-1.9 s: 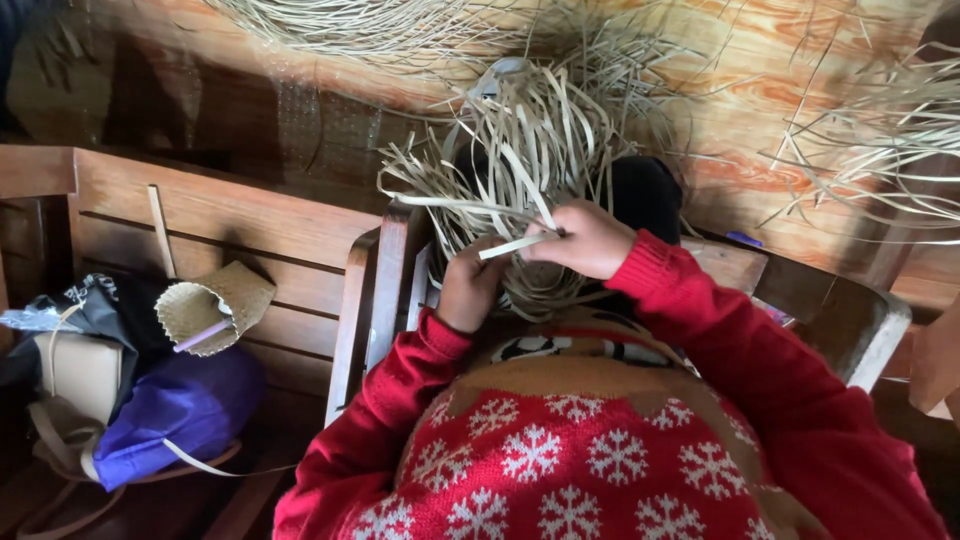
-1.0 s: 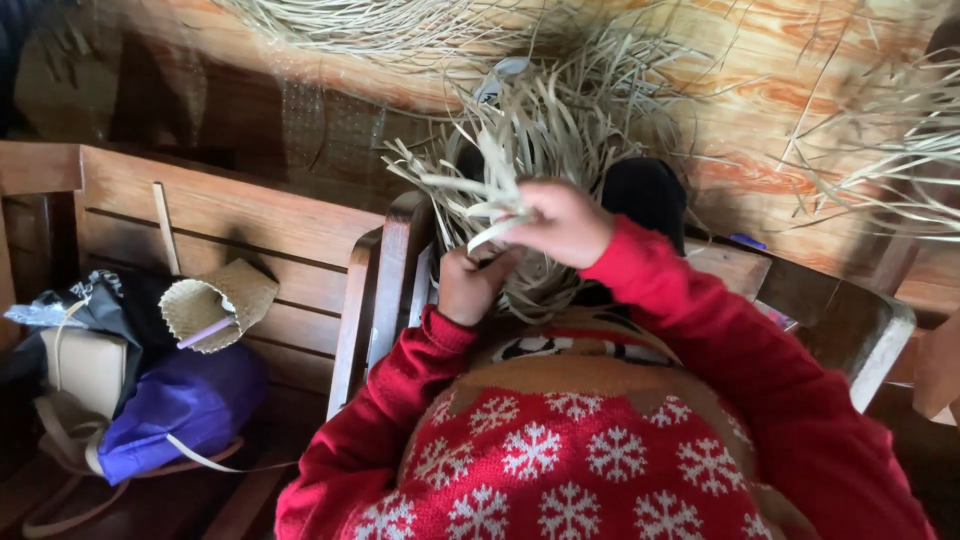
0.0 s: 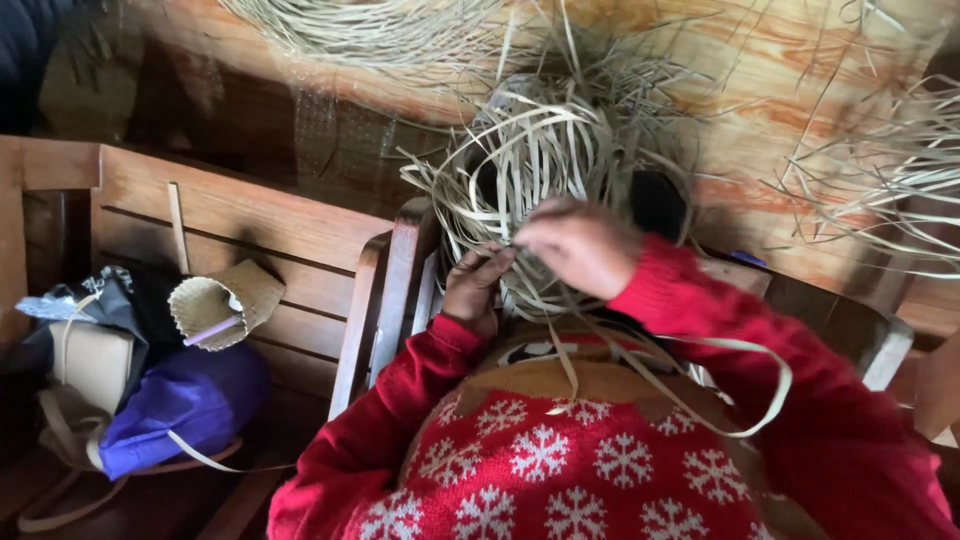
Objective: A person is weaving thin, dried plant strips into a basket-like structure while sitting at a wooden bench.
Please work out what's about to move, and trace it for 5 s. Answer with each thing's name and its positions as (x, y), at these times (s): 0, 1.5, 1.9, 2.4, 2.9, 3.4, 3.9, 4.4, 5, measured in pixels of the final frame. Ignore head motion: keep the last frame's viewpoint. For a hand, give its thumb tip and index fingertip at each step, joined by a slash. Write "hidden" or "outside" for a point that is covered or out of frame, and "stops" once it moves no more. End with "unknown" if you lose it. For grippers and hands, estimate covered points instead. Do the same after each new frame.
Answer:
partly woven basket with loose strips: (540, 243) (536, 240) (544, 237) (536, 223) (541, 188) (540, 234) (545, 236) (538, 231) (543, 225)
left hand: (520, 244)/(507, 243) (506, 247)/(476, 224) (512, 234)/(455, 201) (537, 317)/(533, 313) (540, 283)/(522, 286) (509, 242)/(510, 251) (492, 250)/(500, 249) (496, 255)/(511, 250) (507, 255)/(514, 252)
right hand: (527, 246)/(518, 243) (509, 248)/(516, 238) (457, 336)/(461, 328) (437, 249)/(441, 248) (433, 280)/(405, 251) (547, 270)/(547, 261) (724, 190)/(736, 202) (533, 263)/(537, 264) (517, 275)/(526, 271)

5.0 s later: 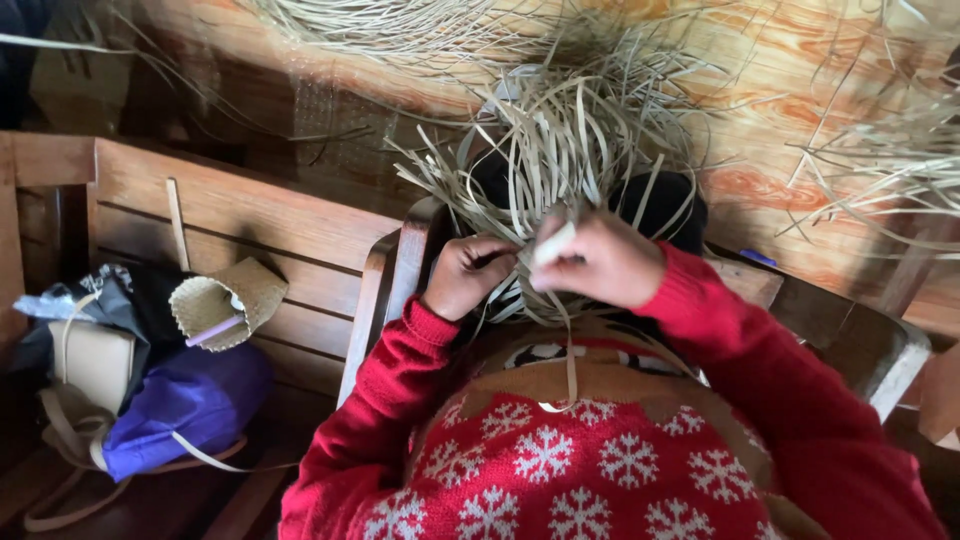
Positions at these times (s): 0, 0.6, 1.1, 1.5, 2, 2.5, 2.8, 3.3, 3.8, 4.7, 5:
partly woven basket with loose strips: (555, 228) (559, 233) (565, 229) (565, 235) (565, 241) (561, 252) (558, 247) (564, 232) (560, 241) stops
left hand: (517, 258)/(524, 255) (527, 261)/(532, 258) (543, 251)/(545, 250) (536, 247)/(523, 234) (551, 248)/(547, 241) (535, 253)/(537, 253) (533, 243)/(532, 245) (536, 243)/(535, 236) (546, 240)/(542, 243) (547, 246)/(545, 260) (545, 238)/(543, 236)
right hand: (527, 280)/(536, 276) (530, 293)/(565, 290) (537, 288)/(543, 280) (552, 257)/(552, 258) (536, 237)/(536, 239) (513, 228)/(515, 226) (518, 246)/(542, 245) (541, 286)/(555, 278) (555, 248)/(578, 253) (537, 205)/(544, 194) (521, 214)/(528, 218)

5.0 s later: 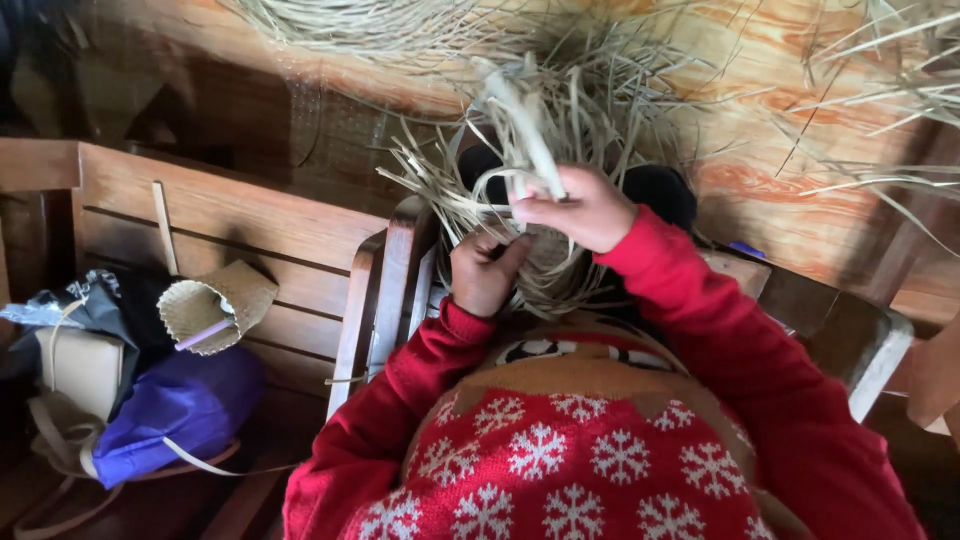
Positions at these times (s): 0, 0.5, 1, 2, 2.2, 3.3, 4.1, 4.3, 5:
partly woven basket with loose strips: (546, 243) (551, 239) (545, 232) (539, 239) (526, 245) (520, 227) (533, 227) (529, 231) (435, 340)
single dried plant strip: (214, 471) (214, 471) (214, 471) (214, 471) (214, 471) (358, 446) (336, 434) (317, 430) (482, 257)
left hand: (532, 235)/(530, 233) (535, 232)/(528, 238) (529, 229)/(526, 229) (186, 181)/(174, 186) (216, 309)/(215, 325) (294, 402)/(303, 401) (278, 418)/(280, 419) (269, 418)/(269, 426) (431, 233)/(428, 224)
right hand: (507, 211)/(515, 216) (597, 244)/(598, 238) (703, 106)/(802, 5) (577, 278)/(586, 282) (587, 247)/(584, 238) (604, 209)/(604, 201) (622, 225)/(620, 215) (624, 235)/(620, 223) (592, 225)/(572, 219)

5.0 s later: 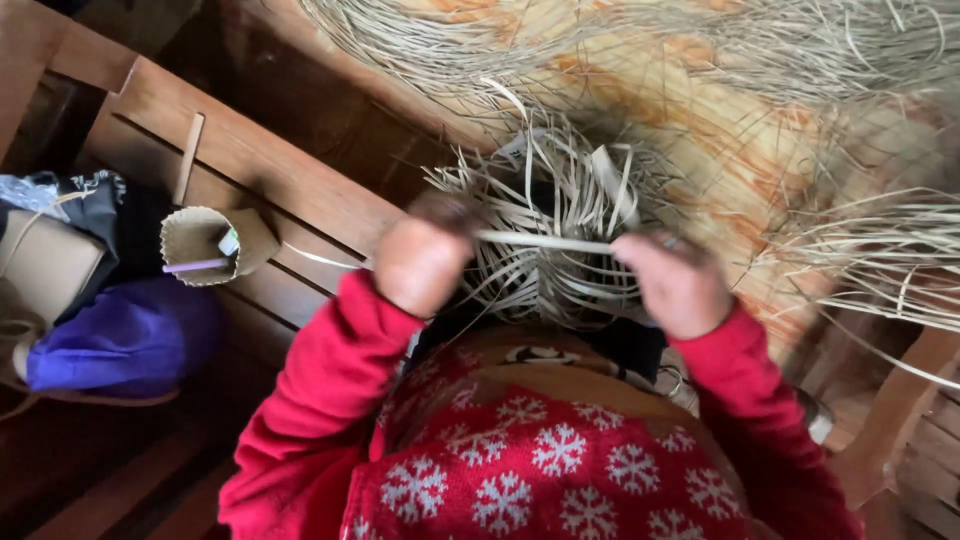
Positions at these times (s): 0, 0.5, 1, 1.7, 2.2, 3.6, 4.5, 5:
partly woven basket with loose strips: (552, 262) (552, 262) (552, 262) (552, 262) (552, 262) (552, 262) (552, 262) (564, 246)
single dried plant strip: (543, 241) (433, 238) (505, 244) (478, 193) (632, 222) (492, 218) (459, 224) (548, 232)
left hand: (490, 219)/(492, 209) (555, 254)/(535, 259) (477, 149)/(494, 151) (365, 87)/(365, 101) (315, 108)/(359, 129) (375, 196)/(367, 198) (300, 207)/(287, 186) (541, 245)/(545, 239)
right hand: (625, 249)/(610, 240) (558, 260)/(546, 251) (551, 308)/(552, 308) (615, 260)/(607, 270) (706, 223)/(697, 208) (616, 237)/(608, 236) (572, 241)/(569, 241) (565, 235)/(565, 235)

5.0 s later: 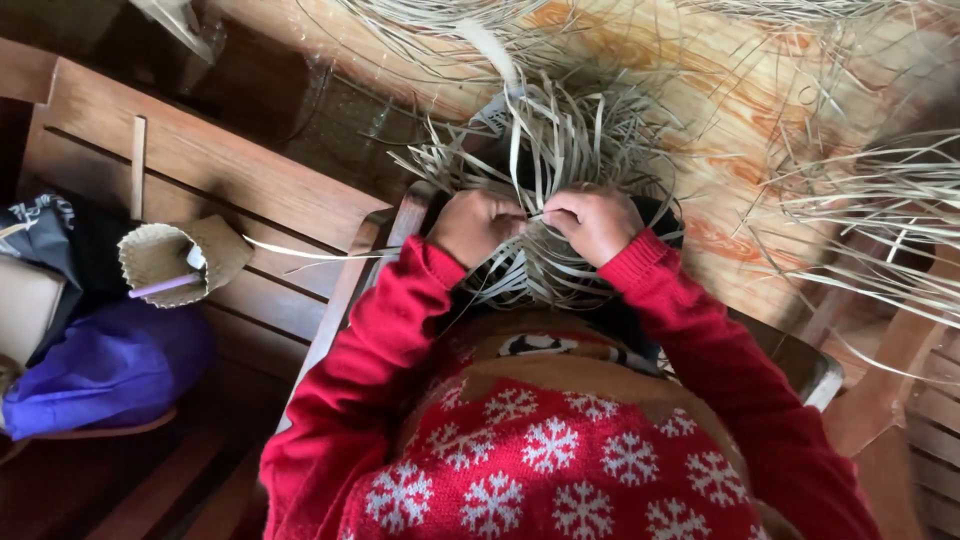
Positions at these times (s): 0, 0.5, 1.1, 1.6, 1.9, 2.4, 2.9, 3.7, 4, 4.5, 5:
partly woven basket with loose strips: (543, 245) (550, 235) (560, 242) (552, 244) (555, 239) (568, 237) (592, 247) (588, 245) (577, 250) (581, 253) (570, 244)
single dried plant strip: (528, 220) (537, 211) (344, 337) (331, 346) (328, 345) (319, 326) (344, 296) (340, 326) (318, 328) (328, 336) (323, 342)
left hand: (524, 230)/(528, 223) (528, 217)/(535, 211) (548, 235)/(546, 232) (532, 226)/(531, 214) (530, 229)/(532, 220) (532, 229)/(538, 220) (531, 230)/(534, 221) (528, 224)/(518, 225) (527, 229)/(525, 221) (537, 228)/(532, 224) (521, 212)/(517, 229)
right hand: (549, 216)/(549, 216) (551, 212)/(548, 206) (549, 220)/(549, 206) (545, 249)/(548, 257) (545, 251)/(545, 248) (540, 252)/(556, 252) (541, 239)/(538, 235) (541, 218)/(545, 215) (541, 215)/(549, 216) (529, 211)/(546, 213) (531, 258)/(543, 256)

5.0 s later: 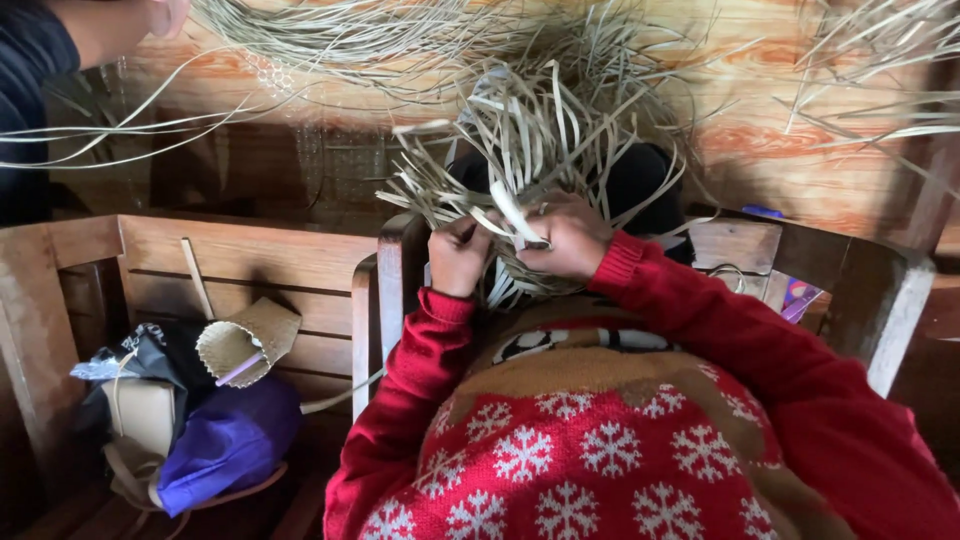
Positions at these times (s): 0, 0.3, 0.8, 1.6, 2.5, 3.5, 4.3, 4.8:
partly woven basket with loose strips: (528, 240) (526, 245) (534, 244) (535, 237) (535, 220) (533, 241) (539, 241) (514, 198)
single dried plant strip: (345, 395) (344, 395) (346, 396) hidden (353, 403) (342, 433) (346, 421) hidden
left hand: (492, 214)/(495, 232) (506, 224)/(501, 219) (507, 222)/(504, 218) (491, 209)/(486, 235) (504, 225)/(494, 220) (512, 221)/(500, 219) (512, 223)/(504, 215) (500, 176)/(496, 164)
right hand: (518, 256)/(531, 248) (521, 258)/(525, 254) (528, 239)/(542, 221) (526, 211)/(525, 199) (579, 75)/(612, 19) (505, 224)/(505, 203) (436, 210)/(443, 200) (300, 323)/(295, 329)

